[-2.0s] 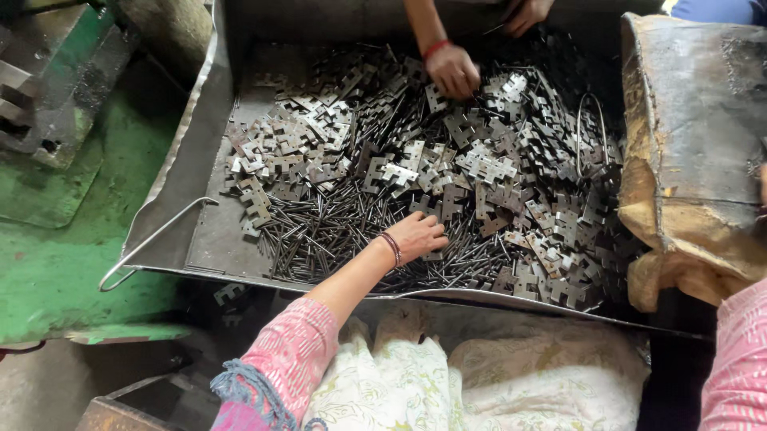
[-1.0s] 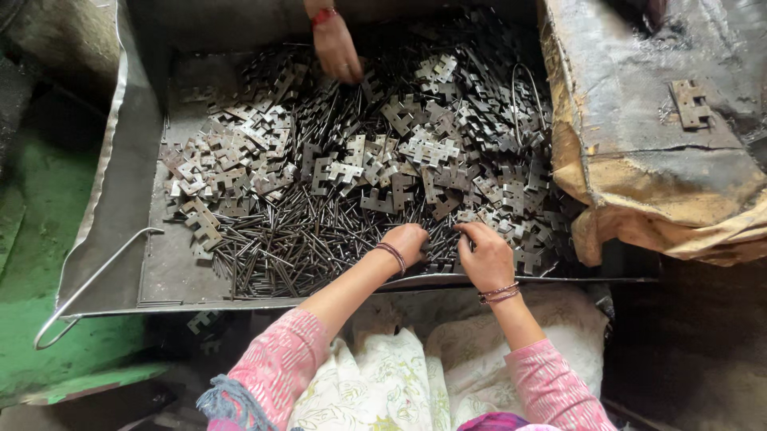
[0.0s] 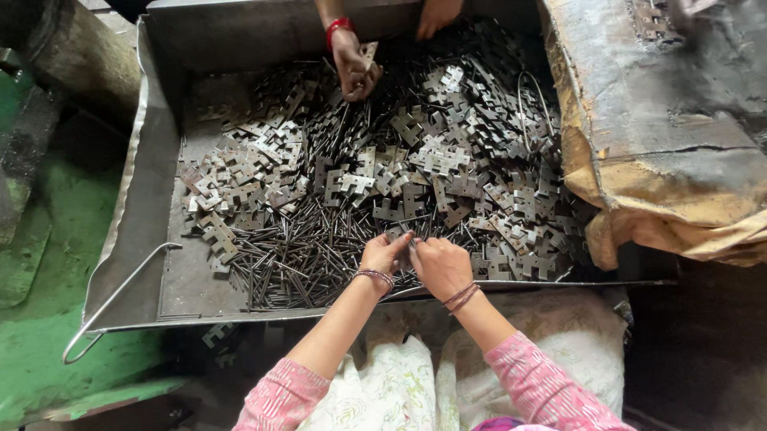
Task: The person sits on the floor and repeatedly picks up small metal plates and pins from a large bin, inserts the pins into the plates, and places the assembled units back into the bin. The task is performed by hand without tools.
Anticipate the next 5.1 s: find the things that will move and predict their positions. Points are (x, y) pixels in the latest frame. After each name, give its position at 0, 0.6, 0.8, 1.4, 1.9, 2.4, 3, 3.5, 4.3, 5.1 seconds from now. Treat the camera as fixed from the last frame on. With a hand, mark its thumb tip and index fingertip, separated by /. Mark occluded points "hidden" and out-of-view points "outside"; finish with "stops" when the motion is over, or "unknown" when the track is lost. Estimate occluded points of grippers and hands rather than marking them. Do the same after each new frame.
notched steel hinge plate: (399, 244) (401, 248) (398, 245) (391, 240) (397, 236) (440, 211) (664, 108) (673, 114) (673, 114) hidden
notched steel hinge plate: (463, 188) (461, 186) (458, 183) (396, 238) (403, 237) (448, 213) (674, 107) (683, 112) (683, 112) hidden
left hand: (407, 234)/(407, 236) (409, 243)/(407, 237) (407, 243)/(403, 237) (381, 223)/(397, 231) (394, 229)/(402, 226) (412, 220)/(421, 218) (387, 221)/(389, 216) (381, 249)/(390, 247) (310, 194)/(321, 184) (334, 227)/(323, 216)
right hand: (411, 250)/(421, 253) (472, 200)/(475, 189) (465, 199)/(468, 191) (394, 252)/(407, 244) (400, 252)/(409, 224) (452, 220)/(453, 198) (668, 124)/(678, 104) (460, 215)/(453, 204) (417, 256)/(409, 247) (413, 257)/(408, 249)

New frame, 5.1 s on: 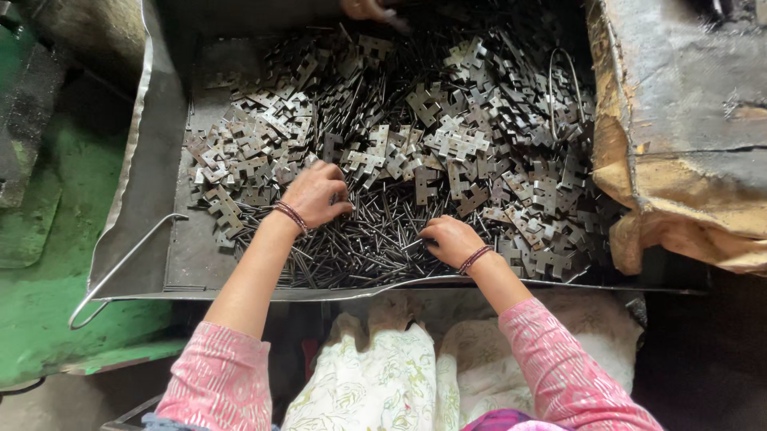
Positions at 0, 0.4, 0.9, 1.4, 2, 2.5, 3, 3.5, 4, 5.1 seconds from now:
thin steel hinge pin: (415, 243) (413, 244) (413, 245) (413, 246) (414, 245) (411, 244) (411, 244) (412, 245) (440, 205) hidden
notched steel hinge plate: hidden (343, 210) (340, 206) hidden hidden hidden hidden hidden (383, 225) (399, 214)
left hand: (348, 210)/(337, 198) (335, 210)/(331, 197) (336, 218)/(342, 207) (376, 236)/(380, 231) (375, 245)/(373, 243) (348, 206)/(351, 206) (364, 213)/(370, 208) (368, 227)/(372, 224) (392, 218)/(393, 218) (396, 215)/(407, 211)
right hand: (428, 246)/(423, 237) (428, 246)/(423, 238) (428, 248)/(422, 238) (428, 248)/(422, 239) (428, 247)/(423, 237) (427, 247)/(422, 238) (428, 247)/(423, 237) (427, 249)/(423, 239) (446, 221)/(446, 213) (405, 241)/(407, 218)

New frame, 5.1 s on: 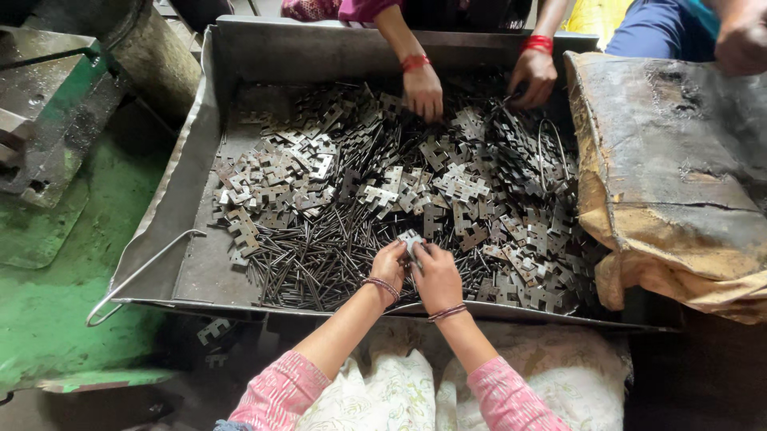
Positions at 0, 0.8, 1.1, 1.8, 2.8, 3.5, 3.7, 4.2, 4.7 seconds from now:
notched steel hinge plate: (409, 242) (703, 148) hidden hidden hidden hidden hidden hidden hidden
notched steel hinge plate: (416, 248) (713, 150) hidden hidden hidden hidden hidden hidden hidden
notched steel hinge plate: hidden hidden hidden hidden hidden hidden (425, 235) (411, 251) (406, 250)
left hand: (404, 243)/(414, 241) (365, 230)/(369, 224) (329, 224)/(332, 214) (314, 191)/(321, 187) (410, 241)/(416, 238) (418, 260)/(418, 258) (422, 251)/(424, 239) (419, 253)/(417, 249) (412, 244)/(413, 243)
right hand: (414, 265)/(417, 244) (691, 175)/(694, 159) unknown

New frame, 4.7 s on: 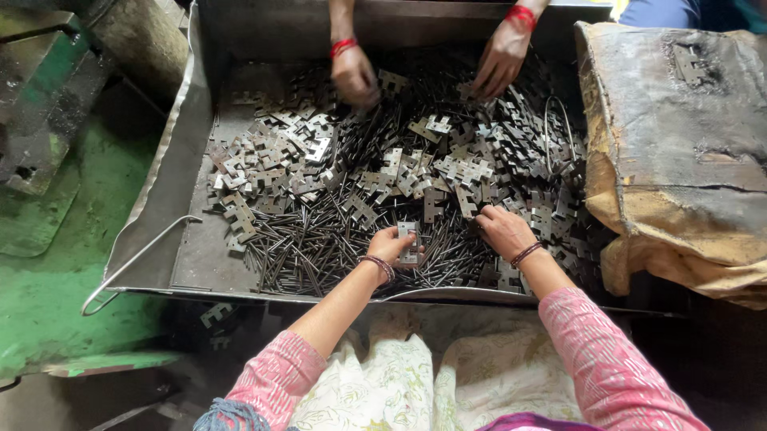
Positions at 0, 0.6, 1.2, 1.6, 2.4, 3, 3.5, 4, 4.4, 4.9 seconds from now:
notched steel hinge plate: (407, 242) (408, 237) (410, 231) (431, 225) (710, 154) (719, 161) (719, 161) (719, 161) hidden hidden
notched steel hinge plate: (476, 218) (417, 238) (417, 233) (439, 228) (720, 152) (731, 161) (731, 161) (731, 161) hidden hidden
notched steel hinge plate: hidden hidden hidden hidden hidden (429, 242) (414, 240) (399, 239) stops
notched steel hinge plate: hidden hidden hidden hidden hidden hidden hidden (473, 200) (473, 202) (411, 236)
left hand: (413, 235)/(415, 234) (408, 230)/(418, 227) (409, 229)/(418, 224) (419, 241)/(428, 224) (362, 204)/(370, 200) (417, 245)/(419, 240) (428, 235)/(432, 229) (409, 236)/(409, 234) (411, 238)/(409, 235) (391, 215)/(411, 226)
right hand: (481, 234)/(481, 222) (420, 227)/(427, 229) (415, 243)/(422, 219) (439, 236)/(442, 214) (713, 170)/(720, 149) (486, 262)/(482, 251) (485, 262)/(482, 252) (469, 214)/(479, 209) (463, 213)/(477, 214) (405, 238)/(415, 236)

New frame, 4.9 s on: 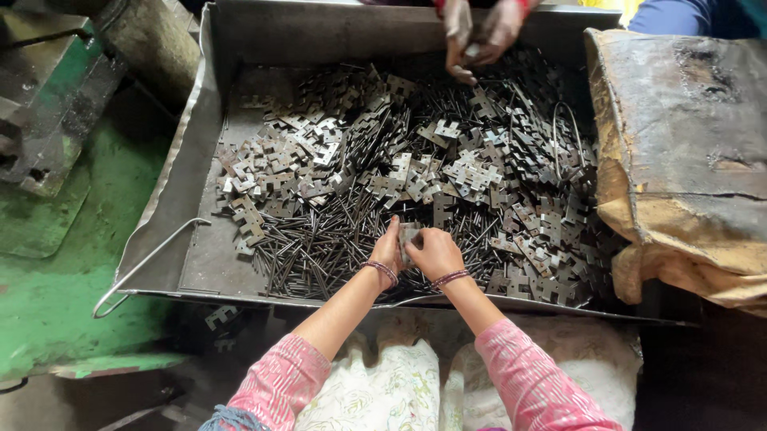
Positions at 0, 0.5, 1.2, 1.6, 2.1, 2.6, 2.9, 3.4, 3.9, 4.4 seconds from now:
notched steel hinge plate: (406, 243) (409, 234) (703, 152) (705, 160) (708, 169) stops
notched steel hinge plate: (413, 241) (416, 239) (714, 152) (715, 158) (719, 168) stops
notched steel hinge plate: hidden hidden hidden hidden (328, 180) (332, 179) (348, 167) (400, 252) hidden hidden
left hand: (394, 219)/(413, 231) (409, 231)/(418, 229) (368, 198)/(379, 182) (340, 186)/(355, 169) (311, 206)/(315, 190) (329, 192)/(323, 189) (331, 170)/(331, 171) (388, 257)/(395, 241) (407, 269)/(414, 265) (405, 268)/(414, 267)
right hand: (408, 243)/(418, 241) (411, 250)/(419, 226) (695, 160)/(715, 144) (682, 189)/(694, 164) (465, 271)/(457, 258) (468, 271)/(462, 258) stops

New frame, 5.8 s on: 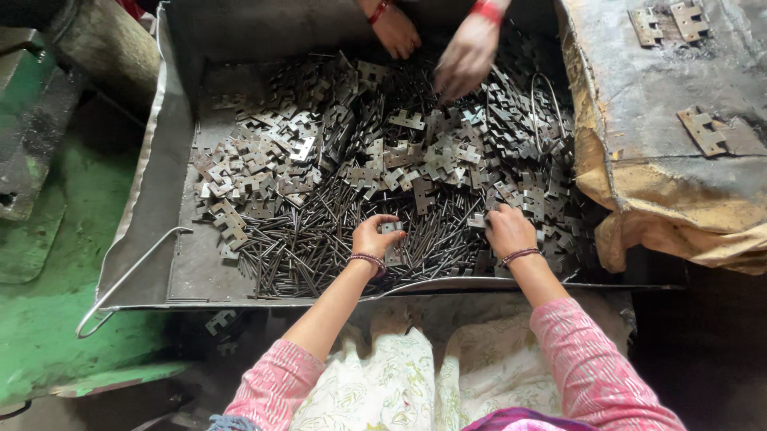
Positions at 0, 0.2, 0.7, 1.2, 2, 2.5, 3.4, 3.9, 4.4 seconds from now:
notched steel hinge plate: (391, 229) (393, 246) (405, 237) (398, 225) (405, 233) (393, 240) (410, 236) (541, 183) (696, 119)
notched steel hinge plate: hidden hidden hidden hidden (415, 197) (392, 228) (415, 237) (548, 182) (705, 117)
thin steel hinge pin: hidden (479, 219) (424, 218) hidden hidden hidden hidden hidden hidden
left hand: (403, 235)/(397, 221) (397, 230)/(397, 224) (393, 224)/(400, 215) (391, 225)/(398, 211) (391, 222)/(397, 210) (396, 227)/(404, 220) (399, 226)/(407, 216) (368, 207)/(374, 197) (343, 187)/(358, 164)
right hand: (490, 227)/(493, 221) (490, 225)/(494, 221) (434, 231)/(431, 220) (400, 251)/(403, 231) (433, 213)/(429, 201) (407, 234)/(391, 234) (411, 253)/(407, 229) (630, 153)/(633, 127) (706, 139)/(708, 119)

